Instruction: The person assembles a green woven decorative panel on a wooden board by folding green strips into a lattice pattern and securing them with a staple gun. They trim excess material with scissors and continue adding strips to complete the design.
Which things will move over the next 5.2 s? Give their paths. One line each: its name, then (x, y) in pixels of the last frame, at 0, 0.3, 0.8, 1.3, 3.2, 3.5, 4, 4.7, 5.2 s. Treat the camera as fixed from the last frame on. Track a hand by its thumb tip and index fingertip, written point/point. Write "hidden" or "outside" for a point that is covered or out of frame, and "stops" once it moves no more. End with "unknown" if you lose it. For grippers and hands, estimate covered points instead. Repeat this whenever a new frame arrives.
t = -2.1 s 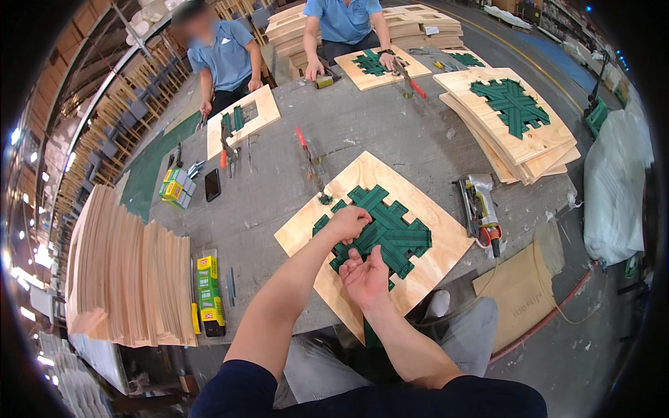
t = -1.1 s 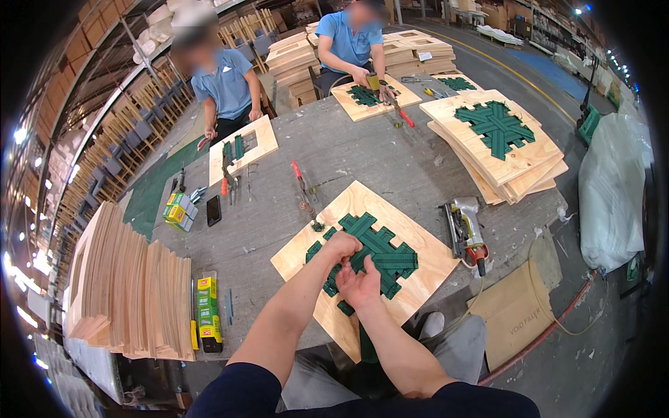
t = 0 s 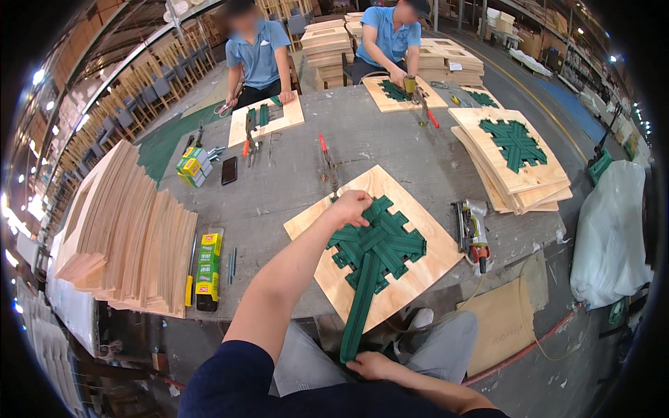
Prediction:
long green webbing strap: (361, 305) (362, 300) (360, 298) (361, 298) (365, 302) (363, 303) (373, 302) stops
pneumatic staple gun: (473, 230) (473, 230) (473, 230) (473, 230) (472, 229) (465, 203) (385, 207) (377, 206) (369, 206)
left hand: (372, 200)/(372, 205) (370, 212)/(370, 212) (366, 213)/(367, 216) (371, 220)/(370, 212) (369, 212)/(371, 196) stops
right hand: (347, 366)/(355, 366) (380, 270)/(381, 256) (376, 216)/(377, 211) (381, 217)/(380, 213) (474, 227)/(481, 227) (468, 204)/(476, 198) (381, 188)/(388, 193) (375, 188)/(380, 194) (369, 186)/(373, 192)

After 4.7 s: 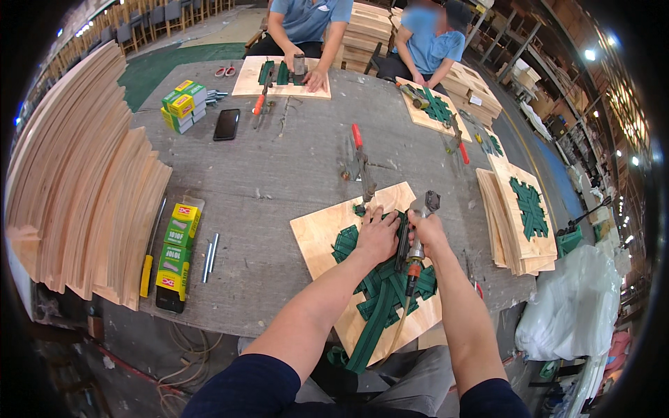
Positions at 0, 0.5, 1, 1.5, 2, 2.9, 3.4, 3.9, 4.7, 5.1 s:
plywood board with woven green webbing: (374, 272) (374, 272) (374, 272) (374, 272) (374, 272) (374, 272) (374, 272) (374, 272) (390, 262) (395, 265)
long green webbing strap: (372, 329) (373, 331) (374, 335) (373, 333) (369, 327) (367, 363) (366, 323) (379, 323) (384, 339) (380, 339)
pneumatic staple gun: (417, 238) (412, 237) (416, 241) (420, 243) (454, 268) stops
left hand: (396, 234)/(399, 218) (393, 235)/(393, 229) (393, 234)/(392, 231) (393, 232)/(393, 230) (384, 222)/(387, 219) (359, 407)/(350, 410) (340, 351)/(341, 353) (349, 319)/(353, 324) (359, 314)/(371, 320) (365, 320)/(376, 327)
right hand: (409, 212)/(410, 219) (405, 208)/(406, 215) (404, 212)/(406, 220) (408, 213)/(412, 223) (461, 240)/(454, 246) (396, 325)/(379, 329) (376, 303)/(367, 310) (373, 327)/(362, 332) (380, 359)/(370, 369) (373, 363)/(363, 372)

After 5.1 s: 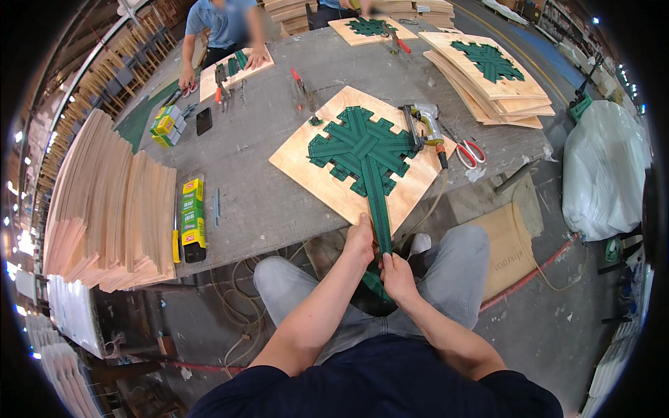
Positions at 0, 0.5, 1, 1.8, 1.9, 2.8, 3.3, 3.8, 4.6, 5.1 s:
pneumatic staple gun: (425, 129) (425, 129) (425, 129) (431, 123) (439, 133) (403, 223) (394, 226) (407, 221) (412, 227) (422, 234)
left hand: (363, 213)/(380, 219) (391, 249)/(393, 245) (389, 251)/(391, 246) (392, 251)/(389, 245) (393, 249)/(390, 242) (394, 250)/(396, 239) (391, 256)/(393, 238) (373, 252)/(374, 247) (352, 239)/(352, 235) (371, 213)/(383, 216)
right hand: (385, 252)/(381, 267) (384, 253)/(381, 251) (398, 253)/(398, 259) (422, 113)/(431, 108) (423, 116)/(431, 118) (383, 210)/(388, 208) (374, 215)/(381, 213) (388, 203)/(394, 202) (396, 202)/(402, 200) (409, 214)/(414, 210)

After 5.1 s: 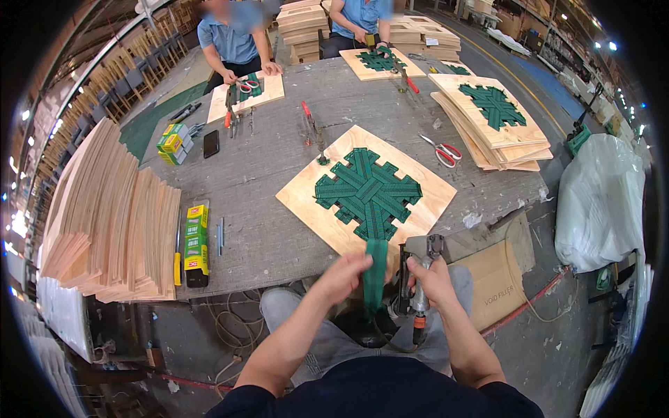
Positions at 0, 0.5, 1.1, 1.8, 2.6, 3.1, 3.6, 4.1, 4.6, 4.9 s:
plywood board with woven green webbing: (367, 193) (367, 193) (367, 193) (367, 193) (367, 193) (361, 198) (349, 210) stops
long green webbing strap: (374, 274) (355, 254) (355, 257) (356, 254) (368, 275) (351, 274) (313, 279) (320, 280) (322, 295) (315, 276)
pneumatic staple gun: (418, 278) (401, 263) (396, 263) (393, 266) (473, 205) (469, 200) (453, 187) stops
red and white scissors: (443, 152) (443, 152) (443, 152) (443, 152) (443, 152) (443, 152) (443, 152) (432, 147) (419, 220) (383, 265)
left hand: (372, 258)/(383, 260) (366, 206)/(367, 213) (367, 207)/(368, 214) (356, 207)/(358, 212) (369, 283)/(367, 287) (349, 285)/(353, 292) (305, 296)/(311, 300) (315, 295)/(321, 299) (318, 302)/(320, 313) (310, 245)/(319, 251)
right hand: (407, 260)/(412, 255) (390, 247)/(395, 245) (384, 249)/(390, 244) (377, 246)/(381, 243) (475, 181)/(472, 188) (468, 193)/(480, 208) (451, 164)/(459, 164) (433, 145)/(439, 142) (416, 221)/(416, 205) (391, 277)/(386, 253)

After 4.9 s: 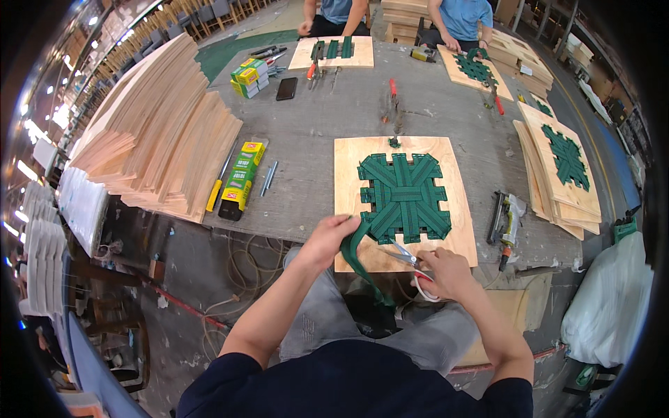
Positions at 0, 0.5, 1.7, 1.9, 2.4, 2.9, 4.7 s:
long green webbing strap: (351, 251) (357, 252) (343, 250) (348, 245) (340, 239) (348, 249) (287, 184)
red and white scissors: (415, 266) (399, 255) (423, 269) (422, 264) (415, 224) (401, 234) (416, 178)
left hand: (358, 220)/(363, 229) (368, 212)/(372, 221) (343, 233)/(348, 240) (342, 233)/(348, 233) (334, 219)/(338, 213) (361, 235)/(366, 218) (251, 124)/(260, 119)
right hand: (417, 281)/(422, 257) (398, 264)/(403, 242) (467, 270)/(402, 272) (468, 267)/(399, 269) (459, 233)/(396, 215) (397, 248)/(403, 227) (400, 184)/(411, 169)

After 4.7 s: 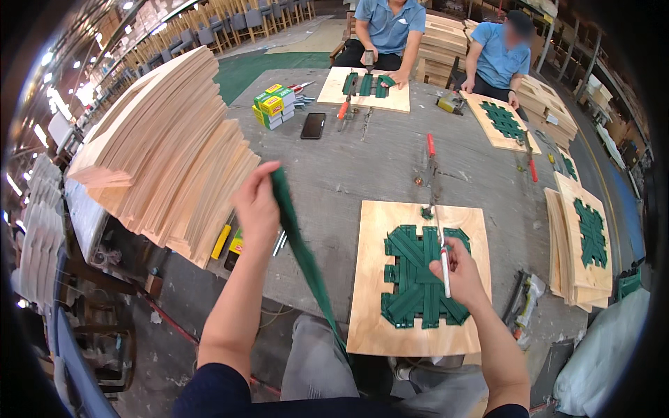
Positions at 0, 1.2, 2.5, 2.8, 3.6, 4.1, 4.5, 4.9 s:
long green webbing strap: (303, 256) (300, 223) (298, 210) (302, 226) (312, 242) (325, 320) (324, 307) (326, 312)
red and white scissors: (444, 259) (326, 88) stops
left hand: (267, 178)/(277, 172) (303, 167)/(300, 161) (301, 169)/(299, 163) (296, 163)/(295, 159) (319, 163)/(323, 159) (312, 294)/(323, 281) (327, 272)/(333, 258) (332, 275)/(337, 260)
right hand: (427, 268)/(440, 248) (320, 90)/(330, 85) (336, 107)/(334, 100) (411, 184)/(407, 177) (368, 312)/(368, 304) (384, 292)/(383, 284) (382, 232)/(382, 226) (371, 169)/(377, 156)

